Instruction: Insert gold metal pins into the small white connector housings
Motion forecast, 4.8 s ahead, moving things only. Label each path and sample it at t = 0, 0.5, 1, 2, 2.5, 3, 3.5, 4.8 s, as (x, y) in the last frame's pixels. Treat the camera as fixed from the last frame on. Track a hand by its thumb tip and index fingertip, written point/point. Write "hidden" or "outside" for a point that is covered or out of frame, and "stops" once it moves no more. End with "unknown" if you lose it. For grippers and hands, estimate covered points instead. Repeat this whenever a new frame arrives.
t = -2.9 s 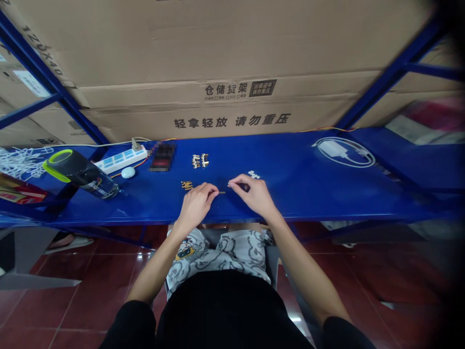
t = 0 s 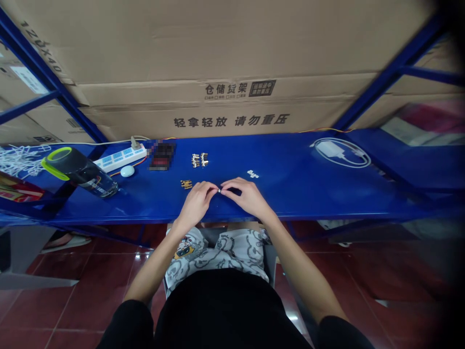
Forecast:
left hand: (216, 190)/(219, 190) (206, 194)/(218, 185) (207, 194)/(218, 184) (208, 193)/(217, 183) (208, 193)/(217, 183) (209, 194)/(214, 187) (209, 196)/(212, 189) (215, 186)/(218, 185)
right hand: (223, 191)/(221, 193) (221, 193)/(220, 195) (230, 187)/(222, 181) (230, 187)/(223, 181) (230, 187)/(223, 181) (231, 185)/(228, 180) (231, 186)/(227, 180) (234, 183)/(228, 183)

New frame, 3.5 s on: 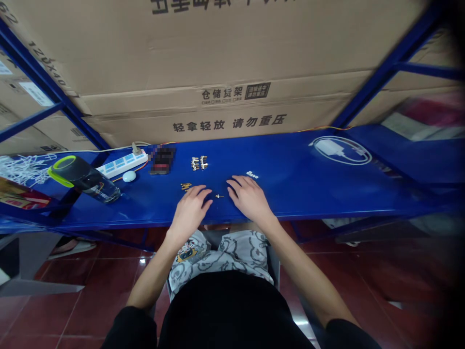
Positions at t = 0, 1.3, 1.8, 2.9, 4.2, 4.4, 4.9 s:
small white connector housing: hidden (229, 183) hidden (221, 190) stops
left hand: (209, 199)/(211, 192) (214, 188)/(217, 187) (219, 193)/(221, 191) (217, 191)/(219, 189) (219, 191)/(218, 191) stops
right hand: (230, 188)/(227, 182) (233, 184)/(227, 184) (226, 196)/(220, 195) (225, 195)/(219, 194) (228, 193)/(227, 188) stops

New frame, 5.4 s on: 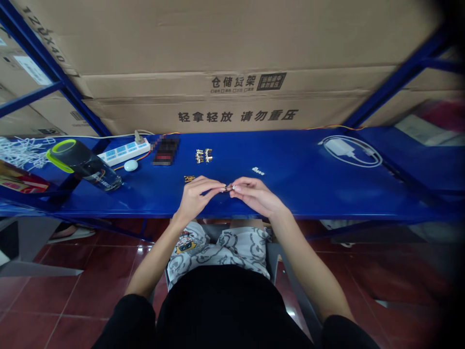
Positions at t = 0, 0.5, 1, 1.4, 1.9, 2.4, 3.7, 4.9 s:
right hand: (235, 189)/(233, 185) (238, 189)/(237, 185) (237, 188)/(234, 185) (233, 185)/(231, 183) (233, 184)/(232, 181) (233, 182)/(233, 179) (232, 181)/(232, 181) (232, 178)/(228, 176)

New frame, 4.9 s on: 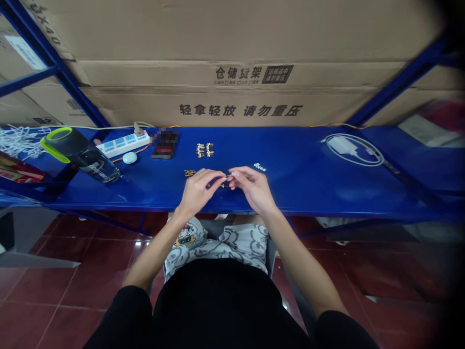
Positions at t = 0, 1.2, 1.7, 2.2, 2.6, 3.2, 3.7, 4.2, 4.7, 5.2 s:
small white connector housing: (230, 177) (228, 178) (229, 178) (227, 176) (226, 178) (227, 177) (226, 178) (225, 176) (224, 179) (222, 183)
left hand: (225, 180)/(226, 177) (224, 179)/(225, 177) (224, 179)/(225, 178) (223, 177)/(224, 176) (223, 178)/(224, 177) (222, 177)/(223, 175) (225, 179)/(226, 178) (226, 179)/(226, 178) (208, 180)/(221, 169) (207, 181)/(222, 174)
right hand: (233, 173)/(229, 171) (232, 174)/(229, 172) (232, 173)/(230, 173) (232, 174)/(228, 171) (230, 175)/(227, 173) (231, 176)/(229, 172) (229, 178)/(226, 174) (227, 178)/(226, 178) (229, 179)/(225, 180) (226, 179)/(222, 181)

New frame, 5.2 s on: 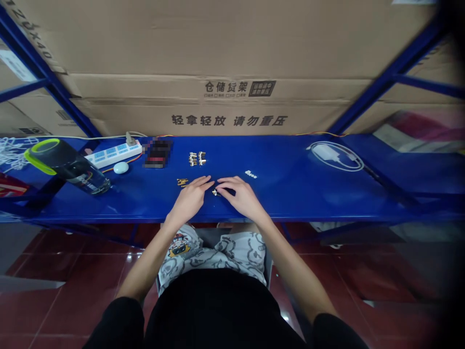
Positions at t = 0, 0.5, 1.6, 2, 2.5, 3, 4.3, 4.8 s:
gold metal pin: hidden hidden hidden hidden hidden (180, 183) (215, 182) (217, 186)
left hand: (200, 190)/(214, 182) (201, 189)/(214, 182) (202, 190)/(214, 181) (202, 189)/(214, 182) (202, 186)/(212, 180) (176, 187)/(178, 184) (210, 185)/(213, 180) (215, 190)/(218, 186)
right hand: (218, 187)/(214, 189) (227, 189)/(220, 181) (226, 189)/(219, 181) (246, 174)/(246, 167) (244, 177)/(240, 174) (238, 176)/(240, 179) (229, 184)/(224, 182) (221, 189)/(220, 188)

